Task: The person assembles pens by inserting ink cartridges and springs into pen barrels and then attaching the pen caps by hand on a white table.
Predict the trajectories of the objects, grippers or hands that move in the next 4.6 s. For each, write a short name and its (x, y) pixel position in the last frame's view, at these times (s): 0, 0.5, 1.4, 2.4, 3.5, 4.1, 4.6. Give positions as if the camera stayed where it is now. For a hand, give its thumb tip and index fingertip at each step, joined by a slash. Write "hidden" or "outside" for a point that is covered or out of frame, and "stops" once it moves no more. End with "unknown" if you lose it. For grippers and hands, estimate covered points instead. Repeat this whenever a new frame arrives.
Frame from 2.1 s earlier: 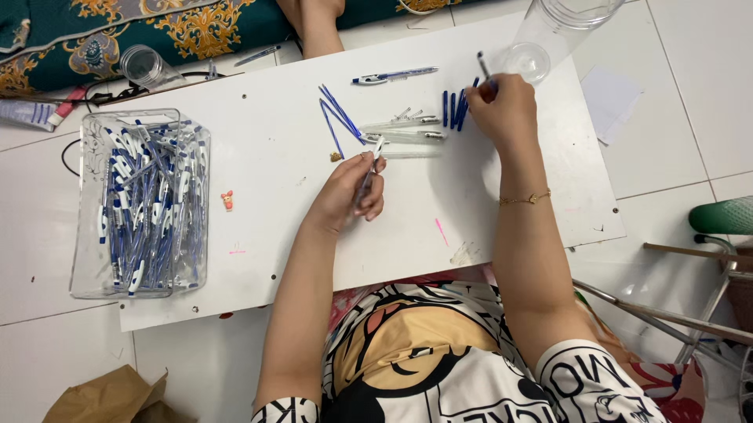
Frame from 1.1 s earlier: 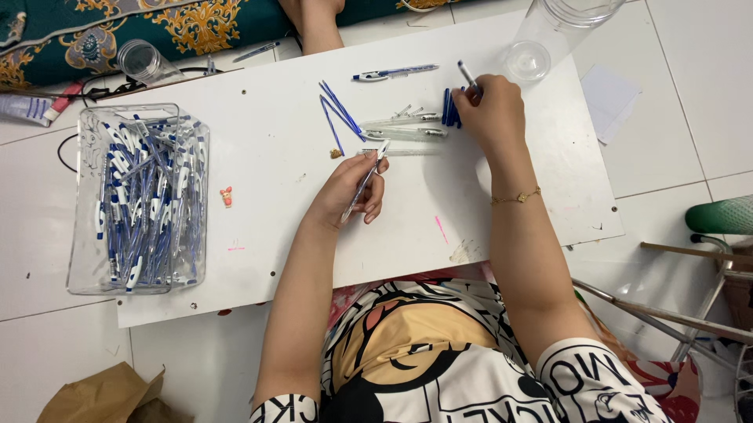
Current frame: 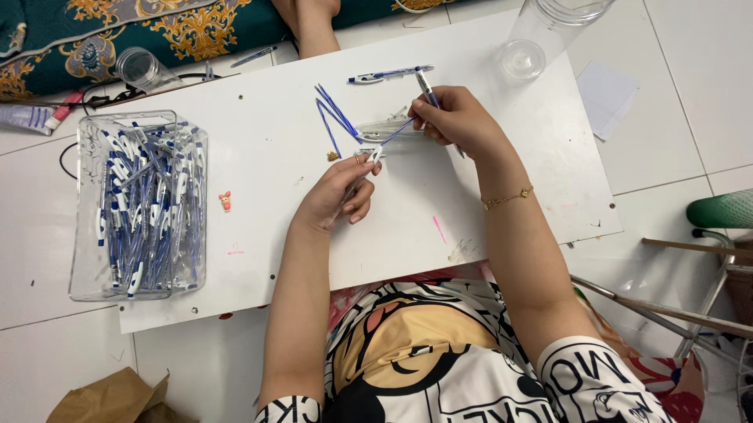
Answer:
complete blue and white pen: (438, 109) (467, 83) (466, 74) (343, 154) (447, 69) (444, 69) (436, 79)
clear pen barrel with white clip: (356, 182) (360, 172) (342, 106) (253, 115) (398, 145) (388, 159) (386, 155)
blue ink cartridge: (397, 132) (417, 82) (429, 86) (328, 120) stops
left hand: (372, 164)/(381, 172) (380, 153)/(376, 166) (337, 107)/(351, 106) (253, 119)/(250, 113) (415, 149)/(407, 141) (369, 172)/(364, 166) (128, 193)/(121, 182)
right hand: (413, 104)/(412, 114) (440, 75)/(439, 78) (448, 80)/(445, 80) (351, 139)/(340, 136) (447, 69)/(439, 68) (445, 72)/(438, 75) (436, 79)/(431, 83)

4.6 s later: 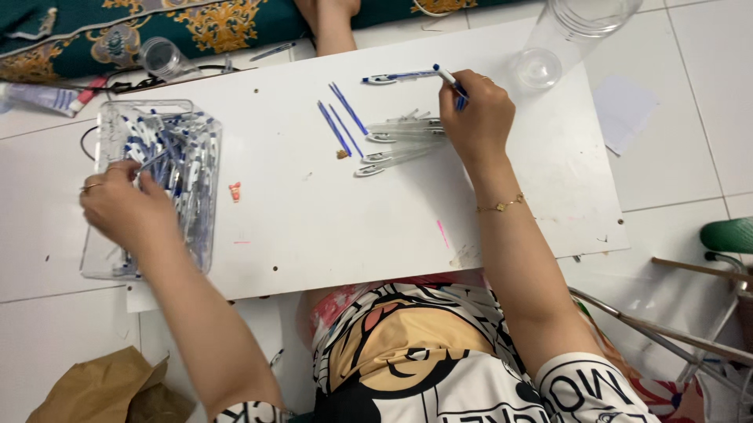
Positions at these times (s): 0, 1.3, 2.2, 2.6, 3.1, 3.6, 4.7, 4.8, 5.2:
complete blue and white pen: (453, 85) (451, 90) (420, 129) (411, 134) (472, 108) (448, 80) (419, 119) (416, 120) (406, 141)
clear pen barrel with white clip: (151, 162) (390, 121) (363, 119) (360, 117) (384, 124) (402, 150) (360, 152) (361, 149) (363, 142)
blue pen plunger cap: hidden hidden (361, 81) (359, 78) (394, 90) (428, 115) (372, 98) (371, 95) (367, 92)
left hand: (142, 178)/(136, 167) (395, 123)/(384, 122) (363, 123)/(376, 125) (362, 120)/(377, 115) (381, 134)/(399, 131) (399, 154)/(412, 160) (359, 132)/(368, 137) (359, 130)/(368, 135) (358, 125)/(371, 133)
right hand: (453, 85)/(448, 88) (416, 81)/(411, 105) (384, 116)/(389, 120) (377, 121)/(386, 129) (439, 86)/(431, 111) (428, 89)/(453, 113) (382, 115)/(382, 113) (382, 117)/(379, 112) (374, 122)/(371, 120)

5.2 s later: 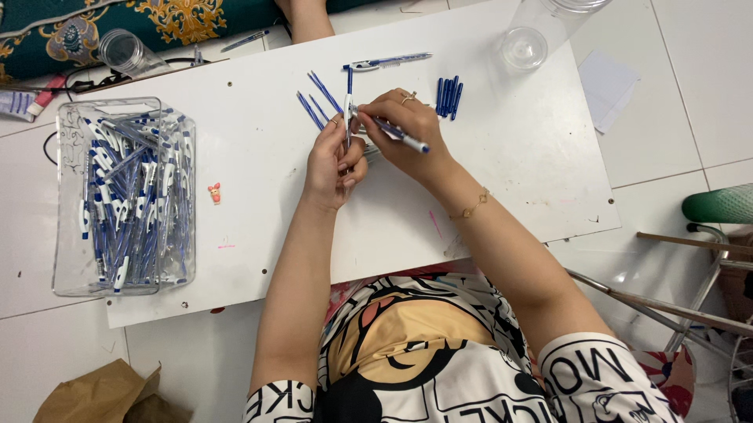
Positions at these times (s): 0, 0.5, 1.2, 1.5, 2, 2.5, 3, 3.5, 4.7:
complete blue and white pen: (394, 132) (416, 83) (477, 71) (476, 70) (400, 105) (475, 53) (480, 48) (462, 52) (391, 115)
clear pen barrel with white clip: (348, 135) (373, 146) (371, 158) (366, 157) (362, 165) (359, 163) (357, 141) (359, 130) (386, 146)
blue ink cartridge: hidden (368, 154) (364, 166) (360, 166) (357, 168) (421, 99) (426, 83) (421, 83) (331, 119)
blue pen plunger cap: (349, 81) (390, 92) (463, 96) (464, 100) (464, 100) hidden hidden hidden hidden
left hand: (342, 117)/(357, 124) (371, 134)/(380, 147) (374, 134)/(385, 149) (373, 135)/(381, 149) (366, 139)/(391, 155) (369, 144)/(381, 156) (366, 122)/(377, 131) (361, 107)/(371, 116) (311, 147)/(308, 136)
right hand: (359, 113)/(356, 111) (379, 97)/(379, 117) (466, 91)/(481, 105) (467, 82)/(481, 100) (386, 123)/(386, 140) (450, 65)/(447, 76) (455, 53)/(454, 63) (446, 59)/(451, 77) (382, 113)/(379, 95)

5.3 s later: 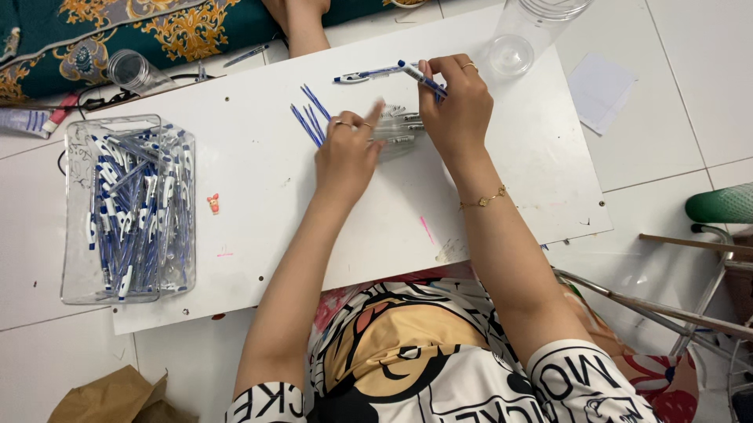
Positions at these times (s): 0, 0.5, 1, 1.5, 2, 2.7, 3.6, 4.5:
complete blue and white pen: (424, 80) (410, 87) (414, 88) (410, 105) (383, 115) (383, 125) (432, 102) (406, 107)
clear pen barrel with white clip: hidden (94, 234) (19, 227) (341, 130) (335, 128) (329, 124) (372, 126) (345, 142)
blue pen plunger cap: hidden hidden outside (333, 84) (323, 84) (318, 85) (387, 110) (348, 90)
left hand: (380, 143)/(381, 102) (133, 220)/(123, 233) (5, 225)/(11, 225) (332, 109)/(334, 101) (324, 105)/(342, 98) (321, 106)/(337, 104) (368, 126)/(379, 133) (345, 120)/(357, 123)
right hand: (426, 65)/(426, 72) (413, 75)/(411, 79) (413, 77)/(414, 91) (386, 104)/(387, 99) (367, 114)/(363, 109) (365, 124)/(362, 122) (399, 102)/(399, 121) (380, 99)/(386, 110)

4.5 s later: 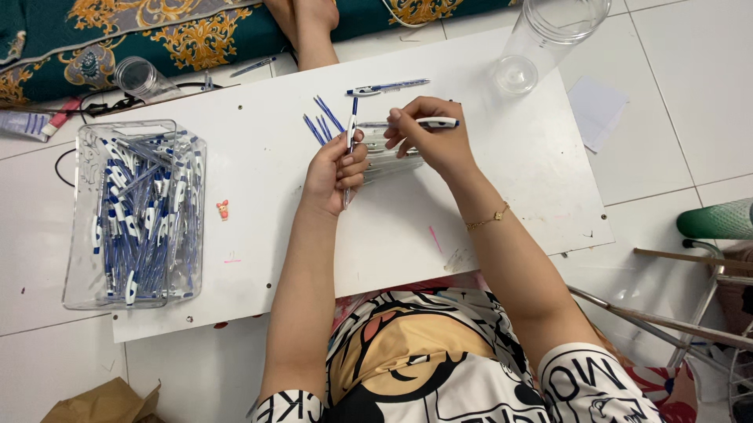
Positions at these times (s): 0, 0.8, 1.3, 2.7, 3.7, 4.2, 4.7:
complete blue and white pen: (412, 123) (409, 141) (428, 124) (401, 148) (396, 159) (420, 124) (430, 123)
clear pen barrel with white clip: (349, 155) (352, 151) (373, 166) (355, 163) (352, 157) (363, 168) (368, 166)
blue pen plunger cap: (354, 106) (353, 101) (394, 114) (352, 107) (346, 100) (380, 114) (388, 116)
left hand: (350, 134)/(361, 137) (345, 127)/(361, 135) (376, 141)/(390, 153) (347, 132)/(359, 140) (342, 128)/(357, 139) (368, 144)/(374, 153) (374, 147)/(380, 152)
right hand: (387, 115)/(392, 126) (383, 118)/(387, 137) (385, 114)/(388, 134) (372, 129)/(373, 139) (370, 134)/(374, 141) (377, 115)/(377, 127) (390, 105)/(388, 126)

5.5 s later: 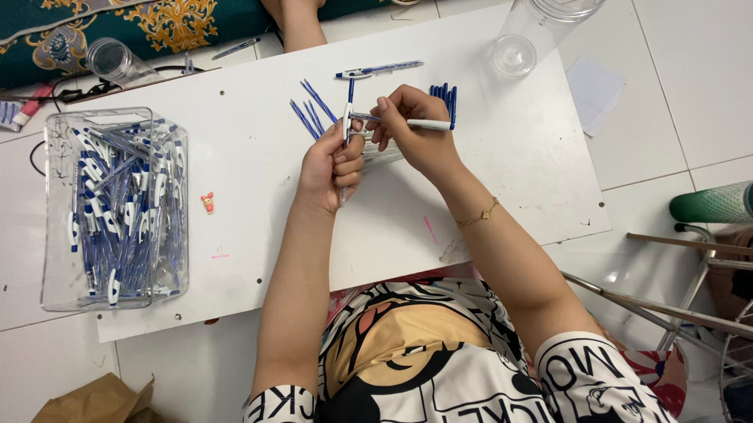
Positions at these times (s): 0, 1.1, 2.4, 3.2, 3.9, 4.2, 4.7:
complete blue and white pen: (406, 121) (432, 106) (414, 130) (473, 69) (451, 74) (456, 71) hidden
clear pen barrel with white clip: (345, 150) (372, 159) (376, 173) (357, 170) (351, 147) (298, 141) (276, 156)
blue ink cartridge: hidden (370, 164) (372, 180) (420, 98) (403, 104) (406, 101) (331, 120)
blue pen plunger cap: (351, 89) (396, 93) (454, 104) stops
left hand: (344, 120)/(355, 126) (378, 133)/(384, 148) (383, 149)/(392, 162) (372, 137)/(381, 152) (359, 122)/(371, 130) (289, 109)/(290, 109) (259, 124)/(266, 127)
right hand: (377, 101)/(375, 121) (390, 92)/(389, 109) (385, 124)/(386, 149) (454, 58)/(447, 78) (432, 67)/(428, 80) (433, 59)/(426, 79) (353, 137)/(341, 144)

